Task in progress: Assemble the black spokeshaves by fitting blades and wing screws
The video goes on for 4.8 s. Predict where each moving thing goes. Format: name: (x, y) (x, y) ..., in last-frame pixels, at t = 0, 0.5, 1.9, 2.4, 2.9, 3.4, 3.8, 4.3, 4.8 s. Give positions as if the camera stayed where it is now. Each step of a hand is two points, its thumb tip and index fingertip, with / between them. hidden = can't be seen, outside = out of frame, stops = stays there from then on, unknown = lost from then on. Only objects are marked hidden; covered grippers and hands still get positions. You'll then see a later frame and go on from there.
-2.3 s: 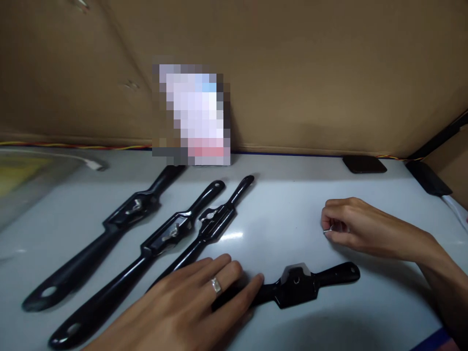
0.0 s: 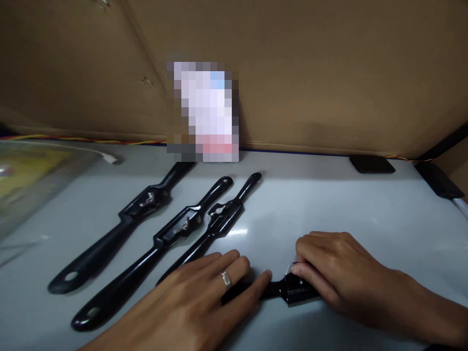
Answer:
black spokeshave: (298, 290) (300, 289) (293, 289) (296, 288) (292, 289) (293, 284) (280, 293) (280, 288) (279, 288)
silver wing screw: (299, 276) (302, 275) (300, 272) (302, 272) (297, 270) (293, 272) (278, 280) (279, 276) (279, 275)
left hand: (241, 288)/(272, 277) (240, 288)/(272, 278) (245, 290)/(273, 279) (245, 289)/(273, 278) (247, 290)/(272, 279) (250, 291)/(266, 280) (248, 290)/(264, 286) (255, 289)/(272, 269) (254, 291)/(274, 264)
right hand: (296, 265)/(308, 278) (303, 252)/(309, 273) (304, 280)/(319, 300) (304, 275)/(320, 297) (300, 280)/(316, 299) (322, 277)/(304, 276) (310, 289)/(292, 284) (312, 284)/(292, 280) (312, 283)/(292, 279)

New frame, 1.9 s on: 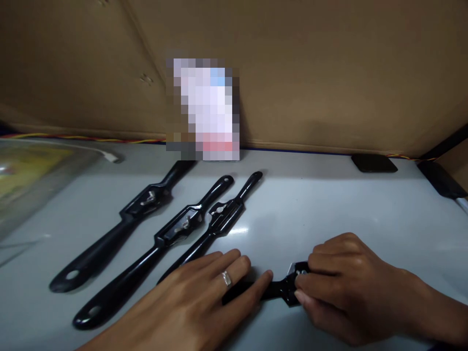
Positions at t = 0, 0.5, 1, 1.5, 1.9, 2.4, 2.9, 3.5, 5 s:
black spokeshave: (294, 290) (297, 289) (293, 289) (294, 284) (281, 293) (281, 288) stops
silver wing screw: (301, 273) (303, 274) (298, 272) (294, 272) (279, 281) (280, 276) stops
left hand: (245, 291)/(273, 279) (246, 290)/(274, 278) (247, 291)/(273, 279) (251, 291)/(267, 280) (249, 290)/(265, 286) (255, 290)/(273, 269) (255, 291)/(275, 264) (258, 291)/(275, 263) (255, 292)/(267, 270)
right hand: (305, 281)/(320, 300) (305, 276)/(321, 297) (301, 280)/(317, 299) (323, 278)/(305, 276) (311, 289)/(293, 284) (313, 284)/(292, 280) (313, 284)/(293, 279) (312, 274)/(304, 280) (314, 277)/(302, 279)

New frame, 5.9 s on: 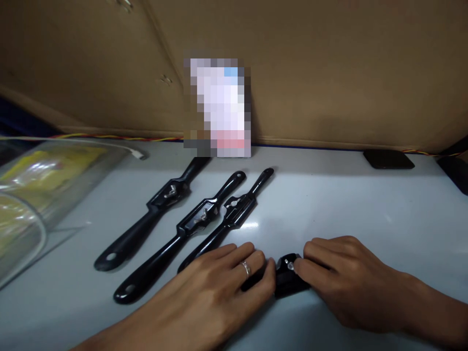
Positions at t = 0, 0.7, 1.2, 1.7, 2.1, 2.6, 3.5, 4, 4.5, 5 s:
black spokeshave: (290, 279) (288, 279) (294, 297) (292, 296) (292, 294) (292, 260) (293, 266) (258, 225) (235, 206) (235, 206)
black spokeshave: (240, 212) (240, 212) (240, 212) (240, 212) (240, 212) (241, 208) (280, 235) (338, 187) (306, 235) (285, 279)
silver wing screw: (290, 265) (290, 266) (300, 290) (299, 291) (300, 286) (293, 250) (290, 256) (253, 220) (229, 200) (229, 200)
silver wing screw: (233, 204) (233, 204) (233, 204) (233, 204) (233, 204) (252, 213) (280, 227) (341, 181) (308, 226) (286, 265)
black cap plate: (238, 210) (238, 210) (238, 210) (238, 210) (238, 210) (254, 218) (280, 233) (339, 185) (306, 232) (284, 275)
left hand: (261, 276)/(277, 272) (266, 280)/(277, 276) (262, 274)/(286, 265) (256, 274)/(291, 263) (256, 276)/(288, 265) (259, 258)/(271, 222) (239, 278)/(286, 265) (228, 249)/(250, 240) (255, 259)/(274, 235) (270, 281)/(285, 250)
right hand: (321, 269)/(308, 287) (323, 282)/(302, 295) (300, 292)/(309, 291) (297, 292)/(315, 299) (295, 291)/(313, 294) (310, 249)/(300, 250) (313, 235)/(307, 233) (375, 209)/(360, 211) (349, 233)/(331, 232) (314, 262)/(289, 265)

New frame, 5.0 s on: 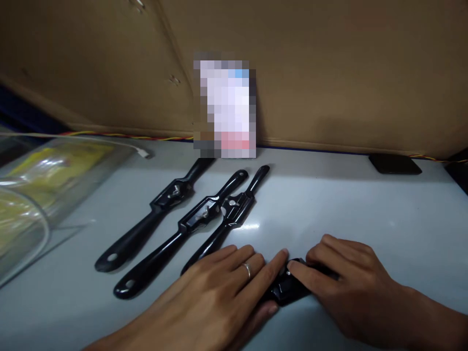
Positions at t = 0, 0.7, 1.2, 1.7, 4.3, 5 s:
black spokeshave: (288, 287) (287, 293) (287, 295) (286, 298) (292, 296) (293, 293)
silver wing screw: (289, 272) hidden hidden hidden (297, 285) hidden
black cap plate: (287, 283) (285, 290) (285, 292) (283, 293) (292, 289) (293, 289)
left hand: (273, 289)/(289, 256) (280, 294)/(290, 268) (284, 300)/(290, 270) (282, 300)/(288, 275) (278, 299)/(294, 266) (277, 305)/(295, 267)
right hand: (319, 270)/(292, 272) (306, 283)/(285, 286) (304, 288)/(284, 290) (299, 291)/(291, 308) (316, 273)/(287, 273) unknown

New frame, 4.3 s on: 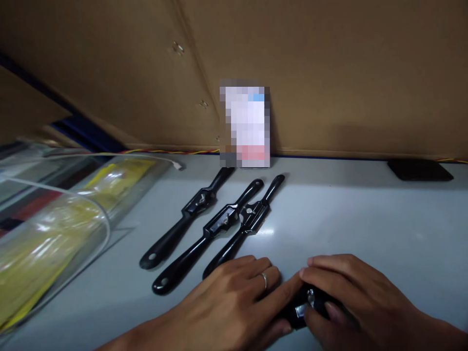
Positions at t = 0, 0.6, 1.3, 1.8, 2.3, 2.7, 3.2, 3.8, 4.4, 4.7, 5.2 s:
silver wing screw: (311, 296) hidden hidden (305, 294) (307, 295) (309, 295) (311, 298) (314, 297) (322, 264) (326, 251) (330, 233)
black cap plate: (306, 300) (306, 300) (301, 304) (299, 308) (301, 308) (304, 302) (308, 303) (309, 301) (303, 305) (303, 304) (327, 243)
steel spokeshave blade: hidden hidden hidden hidden hidden hidden hidden hidden hidden (296, 297) (319, 236)
left hand: (292, 310)/(308, 276) (291, 315)/(309, 277) (292, 314)/(307, 273) (293, 314)/(307, 269) (289, 314)/(311, 274) (291, 314)/(311, 272) (289, 313)/(310, 277) (291, 313)/(306, 279) (290, 315)/(299, 284) (293, 315)/(295, 290) (292, 316)/(296, 290)

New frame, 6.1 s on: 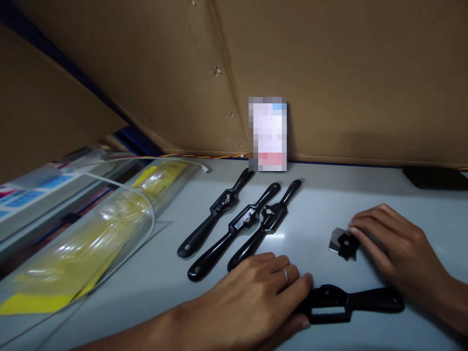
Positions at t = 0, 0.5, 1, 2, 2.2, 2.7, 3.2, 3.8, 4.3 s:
black spokeshave: (273, 218) (273, 218) (290, 223) (323, 301) (325, 304) (330, 310) stops
black spokeshave: (328, 304) (328, 284) (373, 214) (383, 207) stops
silver wing screw: (268, 212) hidden hidden (331, 290) (330, 293) (330, 299) (333, 298) stops
silver wing screw: (375, 226) (416, 210) stops
black cap plate: (348, 246) (380, 197) stops
left hand: (312, 313)/(315, 289) (283, 249)/(296, 228) (269, 261)/(308, 235) (304, 299)/(313, 305) (309, 304)/(309, 308) (318, 320)/(314, 302) (315, 319)/(313, 301) stops
right hand: (357, 232)/(348, 232) (334, 272)/(315, 250) (399, 220)/(377, 207) (330, 287)/(331, 286) (335, 287)/(329, 291) (346, 285)/(330, 293) (342, 292)/(332, 307) (344, 289)/(336, 308) (339, 292)/(337, 300)

